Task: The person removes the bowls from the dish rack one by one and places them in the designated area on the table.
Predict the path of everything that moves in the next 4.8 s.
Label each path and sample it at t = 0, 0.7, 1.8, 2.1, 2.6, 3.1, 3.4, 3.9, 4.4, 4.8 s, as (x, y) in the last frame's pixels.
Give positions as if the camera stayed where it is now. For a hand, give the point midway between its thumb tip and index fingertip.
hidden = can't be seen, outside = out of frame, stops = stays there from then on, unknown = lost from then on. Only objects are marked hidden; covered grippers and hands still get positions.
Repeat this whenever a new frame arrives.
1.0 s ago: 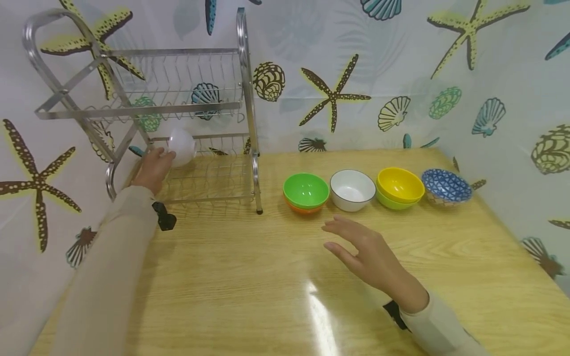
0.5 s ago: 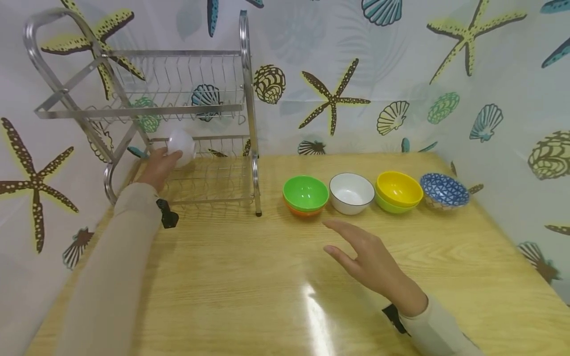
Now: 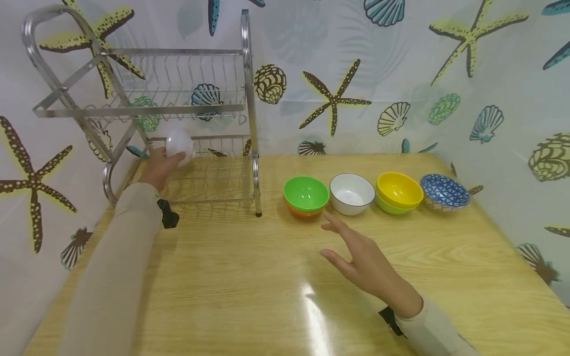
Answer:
white plastic bowl: (179, 147) (179, 147) (187, 151) (188, 152) (199, 154) (205, 157) (205, 158) (208, 166) (216, 177) (233, 187)
left hand: (185, 150) (175, 152) (183, 155) (184, 154) (193, 156) (199, 160) (197, 163) (199, 173) (206, 185) (223, 205)
right hand: (323, 230) (324, 229) (322, 237) stops

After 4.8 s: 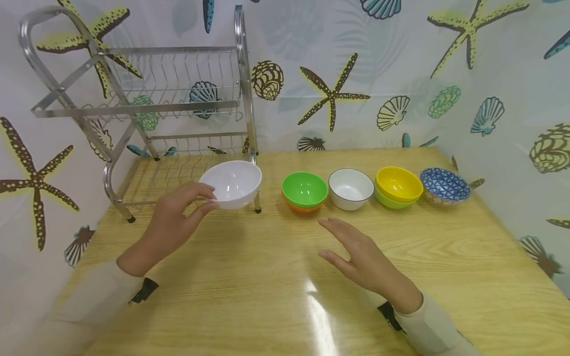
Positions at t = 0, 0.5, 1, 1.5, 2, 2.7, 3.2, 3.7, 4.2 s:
white plastic bowl: (231, 184) (256, 205) (283, 223) (292, 226) (296, 225) (305, 214) (313, 186) (307, 184) (305, 186)
left hand: (220, 202) (240, 226) (266, 242) (275, 243) (278, 245) (277, 227) (255, 220) (245, 220) (246, 221)
right hand: (321, 235) (317, 235) (306, 244) (310, 248) (317, 246) (324, 235) (327, 205) (316, 196) (313, 200)

